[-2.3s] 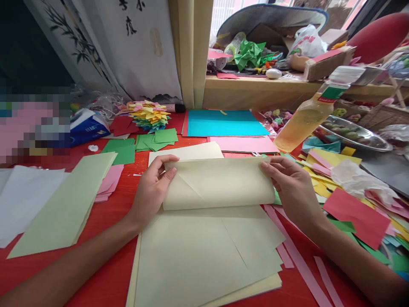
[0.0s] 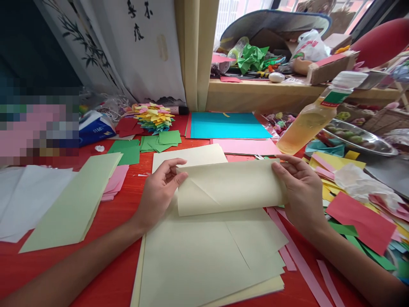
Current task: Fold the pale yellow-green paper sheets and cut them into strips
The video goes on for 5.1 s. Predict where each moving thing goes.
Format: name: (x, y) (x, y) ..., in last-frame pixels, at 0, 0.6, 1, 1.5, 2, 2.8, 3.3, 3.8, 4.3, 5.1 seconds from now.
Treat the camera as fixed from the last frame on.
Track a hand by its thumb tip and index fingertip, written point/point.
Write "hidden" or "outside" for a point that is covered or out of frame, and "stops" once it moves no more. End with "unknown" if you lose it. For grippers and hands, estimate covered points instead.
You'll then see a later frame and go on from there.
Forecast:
pale yellow-green paper sheet: (230, 186) (228, 189) (228, 189) (228, 189) (228, 190) (216, 201) stops
left hand: (186, 172)/(186, 164) (184, 172)/(186, 172) (183, 171)/(184, 169) (183, 171)/(184, 171) (183, 171)/(184, 173) (167, 187)/(175, 190) (167, 186)/(175, 189) (168, 185)/(176, 187) (188, 195)/(200, 190) (201, 207)/(212, 186)
right hand: (277, 164)/(279, 157) (275, 164)/(276, 158) (275, 166)/(275, 160) (273, 167)/(273, 161) (270, 166)/(270, 162) (253, 179)/(251, 183) (254, 179)/(250, 184) (253, 179)/(250, 183) (252, 179)/(250, 184) (251, 177)/(249, 174)

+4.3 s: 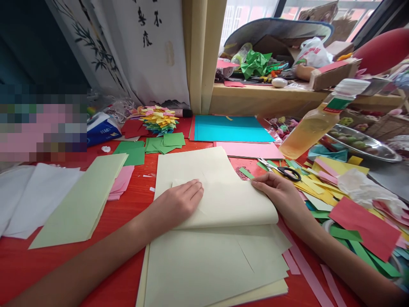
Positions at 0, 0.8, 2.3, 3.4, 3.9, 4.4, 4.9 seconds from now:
pale yellow-green paper sheet: (219, 205) (220, 206) (219, 207) (215, 210) (212, 210) (217, 211) (215, 207)
left hand: (193, 196)/(204, 191) (205, 208)/(216, 187) (224, 218)/(226, 188) (190, 228)/(202, 198) (166, 228)/(182, 199) (203, 231)/(214, 207) (253, 233)/(252, 195)
right hand: (256, 182)/(254, 186) (255, 180)/(253, 177) (245, 219)/(242, 191) (247, 230)/(240, 191) (253, 232)/(239, 192) unknown

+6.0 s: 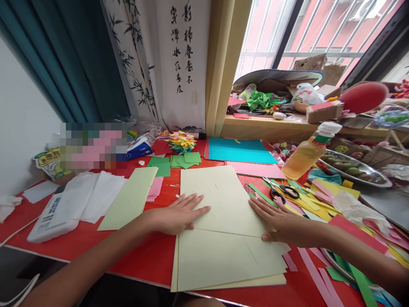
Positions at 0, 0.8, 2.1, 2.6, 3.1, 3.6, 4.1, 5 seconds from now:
left hand: (189, 224)/(211, 209) (256, 237)/(249, 198) (229, 234)/(242, 204) (191, 224)/(210, 202) (182, 219)/(200, 202) (210, 230)/(216, 221) (208, 223)/(216, 218) (268, 205)/(268, 207)
right hand: (259, 236)/(250, 202) (272, 239)/(253, 202) (272, 241)/(251, 199) (270, 240)/(249, 199) (273, 239)/(250, 201) (277, 243)/(258, 220) (276, 234)/(261, 226) (284, 211)/(273, 206)

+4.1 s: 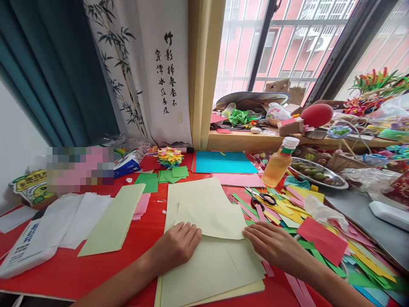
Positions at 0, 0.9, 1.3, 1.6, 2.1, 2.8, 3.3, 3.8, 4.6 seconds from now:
pale yellow-green paper sheet: (212, 222) (204, 226) (214, 204) (223, 193) (220, 193) (222, 191) (224, 193) (228, 196) (241, 188)
left hand: (193, 236)/(200, 231) (237, 214)/(239, 216) (239, 177)/(237, 180) (239, 166)/(238, 168) (235, 165)/(232, 166) (239, 167)/(233, 171) (242, 166)/(237, 169) (238, 170)/(237, 171) (233, 171)/(229, 174)
right hand: (254, 241)/(242, 234) (250, 219)/(241, 215) (245, 179)/(241, 180) (242, 167)/(238, 170) (239, 165)/(237, 168) (240, 163)/(242, 163) (237, 164)/(240, 168) (248, 159)/(251, 163) (265, 147)/(265, 151)

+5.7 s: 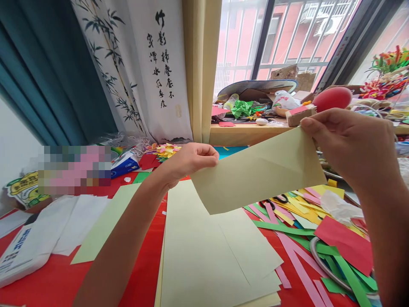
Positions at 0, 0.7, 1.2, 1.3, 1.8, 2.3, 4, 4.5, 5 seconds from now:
pale yellow-green paper sheet: (259, 174) (272, 162) (286, 145) (261, 159) (248, 181) (249, 188) (301, 160) (296, 149) (232, 189)
left hand: (218, 163)/(215, 165) (203, 158)/(200, 161) (197, 132)/(201, 128) (238, 146)/(243, 135) (258, 154)/(258, 157) (257, 159)/(257, 161) (240, 164)/(241, 166) (224, 146)/(224, 144) (252, 153)/(244, 154)
right hand: (307, 124)/(305, 127) (326, 116)/(324, 115) (306, 125)/(307, 122) (267, 145)/(271, 146) (267, 150)/(270, 153) (261, 155)/(267, 157) unknown

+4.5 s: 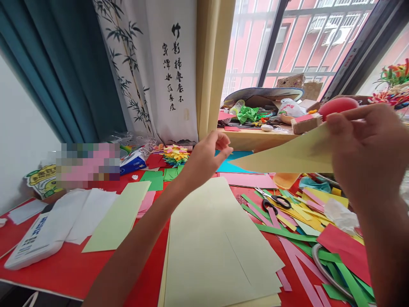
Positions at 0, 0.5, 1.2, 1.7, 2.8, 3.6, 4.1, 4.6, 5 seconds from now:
pale yellow-green paper sheet: (300, 155) (239, 189) (235, 191) (238, 191) (287, 166) (305, 153) (262, 168) (233, 194) (220, 201)
left hand: (232, 149)/(232, 148) (259, 157)/(251, 157) (243, 153)/(243, 161) (241, 156)/(240, 165) (237, 162)/(240, 168) (217, 160)/(219, 165) (229, 147)/(231, 149) (249, 159)/(250, 161) (241, 161)/(237, 166)
right hand: (326, 122)/(324, 121) (252, 152)/(253, 157) (248, 153)/(246, 163) (250, 154)/(249, 161) (340, 118)/(326, 122) unknown

